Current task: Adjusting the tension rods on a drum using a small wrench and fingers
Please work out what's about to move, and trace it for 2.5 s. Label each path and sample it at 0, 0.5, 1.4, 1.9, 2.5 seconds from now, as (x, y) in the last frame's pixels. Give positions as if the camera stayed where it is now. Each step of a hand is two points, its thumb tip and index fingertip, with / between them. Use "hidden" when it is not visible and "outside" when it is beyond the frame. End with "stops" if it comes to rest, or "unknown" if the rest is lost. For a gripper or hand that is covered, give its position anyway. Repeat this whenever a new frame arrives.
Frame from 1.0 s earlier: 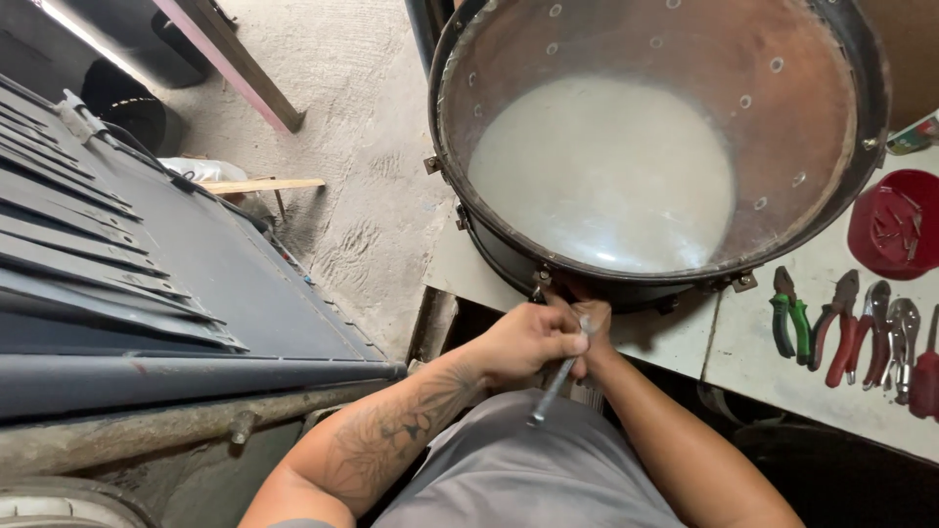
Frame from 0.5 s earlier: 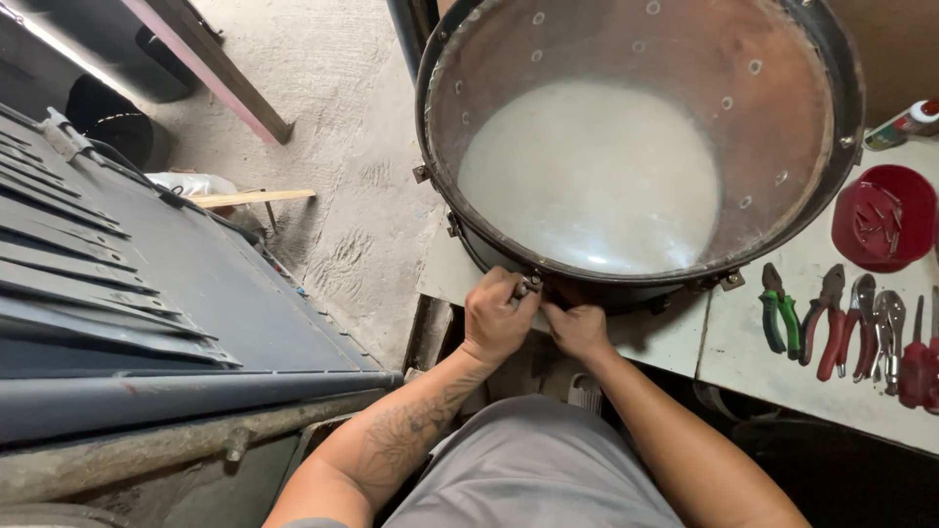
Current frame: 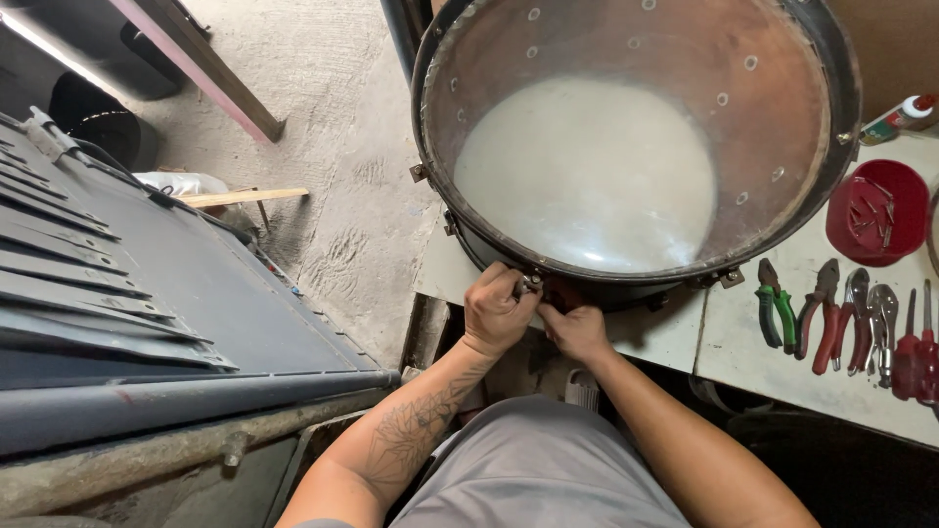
small metal wrench: (521, 287) (524, 292) (520, 291) (520, 291) (417, 328)
left hand: (534, 287)/(521, 289) (534, 288)/(525, 289) (526, 285)/(523, 284) (541, 285)/(521, 280) (423, 343)/(411, 341)
right hand: (537, 307)/(547, 334) (538, 307)/(546, 334) (536, 309)/(547, 336) (538, 284)/(542, 315) (524, 284)/(533, 276)

